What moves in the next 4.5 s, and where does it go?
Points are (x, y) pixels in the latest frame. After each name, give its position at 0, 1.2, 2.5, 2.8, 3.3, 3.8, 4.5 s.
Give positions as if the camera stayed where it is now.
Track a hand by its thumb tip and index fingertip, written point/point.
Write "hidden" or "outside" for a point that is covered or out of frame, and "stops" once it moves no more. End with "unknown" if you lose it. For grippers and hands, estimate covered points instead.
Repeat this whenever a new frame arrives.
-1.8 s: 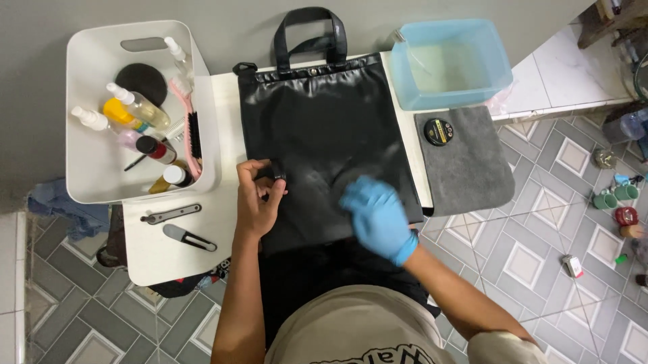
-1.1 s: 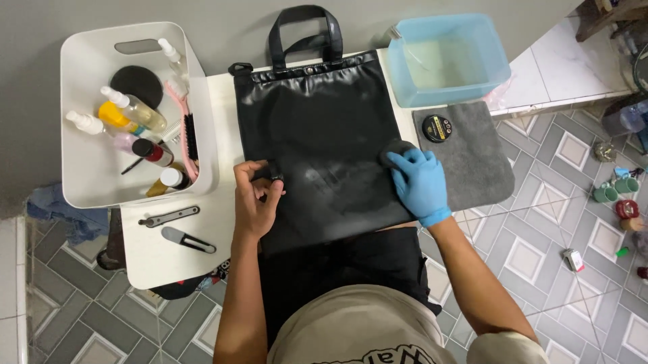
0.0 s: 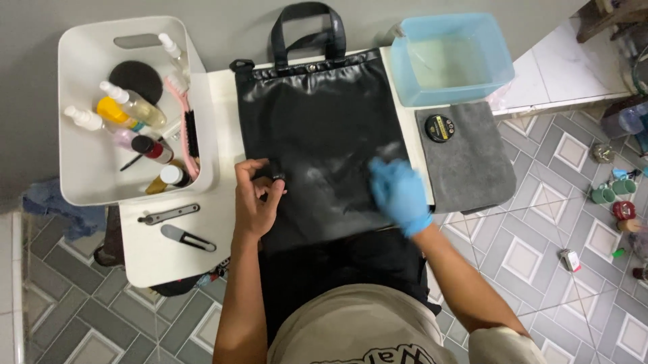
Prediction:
round black sponge pad: (383, 170) (398, 142) (331, 210) (295, 177) (296, 180) (306, 184) (355, 147)
left hand: (280, 179)/(263, 167) (282, 180)/(264, 167) (279, 183)/(264, 156) (277, 189)/(269, 157) (274, 194)/(272, 161) (272, 191)/(270, 160) (265, 183)/(262, 155)
right hand: (376, 181)/(372, 166) (391, 143)/(395, 137) (326, 217)/(321, 206) (305, 191)/(295, 174) (298, 193)/(291, 179) (305, 197)/(299, 184) (346, 165)/(343, 143)

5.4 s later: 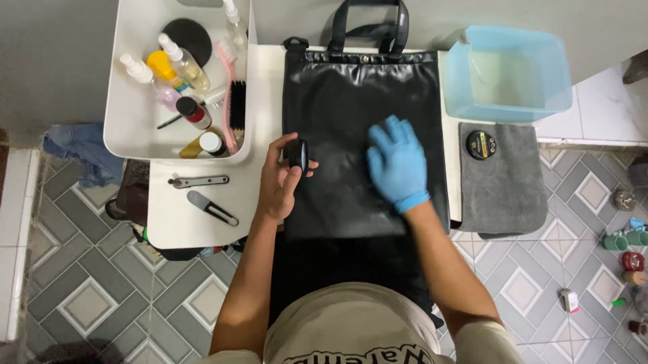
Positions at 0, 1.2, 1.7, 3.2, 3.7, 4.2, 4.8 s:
round black sponge pad: (383, 135) (332, 167) (344, 136) (307, 178) (297, 197) (309, 154) (302, 138)
small open black polish tin: (298, 156) (290, 153) (279, 150) (275, 157) (295, 89) (287, 94) (284, 94)
left hand: (299, 167)/(297, 137) (285, 163)/(284, 134) (276, 161)/(272, 131) (273, 171)/(270, 137) (283, 89)/(292, 68) (271, 90)/(281, 73) (273, 89)/(283, 78)
right hand: (372, 150)/(372, 130) (324, 195)/(318, 182) (336, 157)/(331, 139) (308, 199)/(296, 183) (295, 219)/(284, 210) (310, 173)/(297, 152) (314, 165)/(288, 145)

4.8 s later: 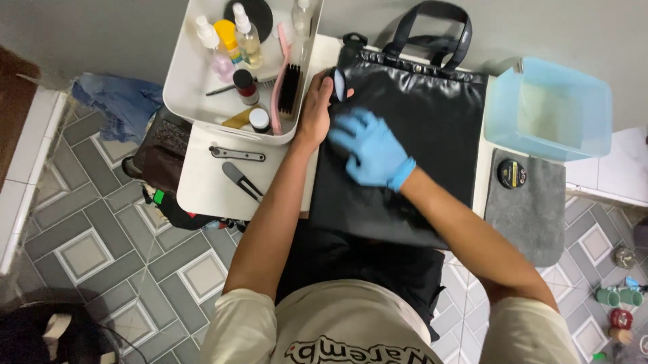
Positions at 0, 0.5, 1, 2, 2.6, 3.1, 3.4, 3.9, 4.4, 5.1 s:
round black sponge pad: (345, 131) (333, 162) (324, 186) (324, 198) (359, 153) (373, 155) (361, 218) (346, 226) (388, 222) (435, 202)
left hand: (329, 78)/(338, 69) (327, 79)/(341, 68) (332, 79)/(342, 68) (336, 82)/(346, 70) (332, 83)/(344, 77) (333, 83)/(345, 76) (334, 83)/(342, 75) (339, 85)/(346, 76) (338, 84)/(344, 74) (344, 87)/(348, 77)
right hand: (350, 160)/(330, 135) (345, 185)/(321, 170) (335, 210)/(308, 199) (340, 216)/(310, 206) (367, 171)/(350, 150) (379, 175)/(364, 153) (366, 246)/(339, 221) (354, 252)/(330, 233) (367, 245)/(368, 222) (420, 211)/(422, 198)

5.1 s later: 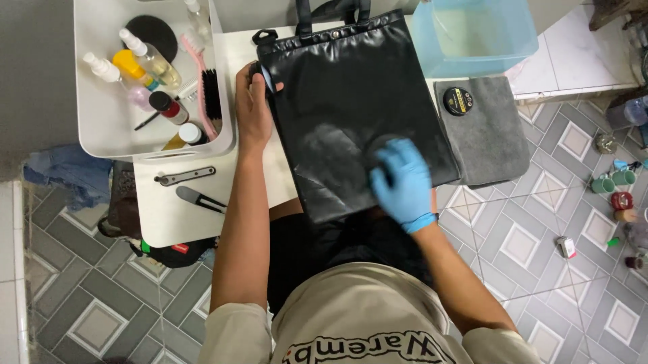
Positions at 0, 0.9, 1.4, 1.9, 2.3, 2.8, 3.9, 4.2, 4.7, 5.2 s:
black leather tote bag: (354, 116) (351, 126) (349, 114) (337, 87) stops
round black sponge pad: (387, 155) (352, 150) (352, 150) (352, 150) (352, 150) (387, 127) (299, 93) (309, 112) (393, 136) (408, 150)
small open black polish tin: (264, 78) (259, 78) (257, 81) (262, 85) (266, 82) (268, 82) (280, 87) (278, 87) (287, 59) (281, 61)
left hand: (256, 76)/(262, 65) (246, 74)/(256, 63) (244, 87)/(251, 61) (253, 93)/(256, 63) (254, 84)/(260, 63) (257, 82)/(263, 62) (272, 91)/(274, 63) (272, 92)/(272, 66) (282, 57)/(288, 38) (273, 59)/(278, 40)
right hand: (377, 169)/(375, 156) (343, 41)/(362, 4) outside outside (326, 91)/(331, 70) (366, 139)/(380, 123) (304, 102)/(296, 91) (308, 103)/(295, 97) (380, 142)/(379, 136) (402, 167)/(399, 150)

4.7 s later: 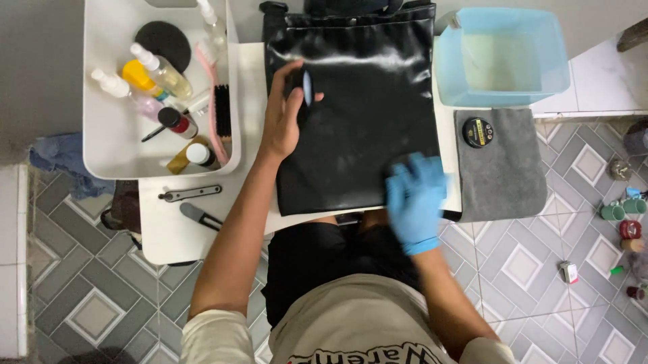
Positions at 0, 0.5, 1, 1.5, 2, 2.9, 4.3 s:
round black sponge pad: (407, 172) (421, 182) (386, 186) (366, 191) (394, 196) (310, 189) (324, 124)
small open black polish tin: (303, 88) (296, 87) (298, 89) (297, 87) (295, 88) (284, 85) (280, 82)
left hand: (298, 87)/(305, 64) (288, 86)/(294, 63) (289, 88)/(295, 65) (286, 86)/(294, 64) (283, 87)/(290, 66) (267, 87)/(277, 62) (264, 85)/(275, 59)
right hand: (393, 175)/(393, 168) (413, 198)/(412, 180) (373, 202)/(365, 187) (361, 219)/(351, 204) (385, 220)/(382, 203) (314, 211)/(305, 202) (323, 158)/(316, 139)

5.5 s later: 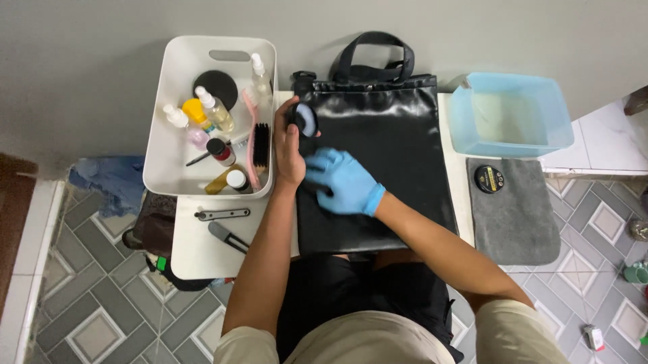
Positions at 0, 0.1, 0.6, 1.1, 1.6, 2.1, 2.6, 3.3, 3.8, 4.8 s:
round black sponge pad: (319, 169) (317, 195) (321, 177) (365, 169) (365, 153) (374, 144) (381, 141) (410, 113) (407, 128) (330, 172)
small open black polish tin: (303, 119) (305, 121) (305, 121) (309, 121) stops
left hand: (287, 124)/(294, 98) (289, 125)/(296, 98) (291, 123)/(298, 98) (295, 123)/(304, 102) (299, 122)/(307, 103) (302, 123)/(309, 104) (302, 122)/(310, 104) (303, 122)/(311, 104) (304, 122)/(311, 104) (298, 121)/(307, 104)
right hand: (319, 194)/(304, 177) (317, 219)/(300, 206) (321, 196)/(307, 182) (362, 189)/(362, 173) (363, 156)/(361, 154) (365, 157)/(369, 145) (366, 156)/(373, 149) (396, 119)/(401, 115) (393, 133)/(400, 126) (322, 194)/(317, 180)

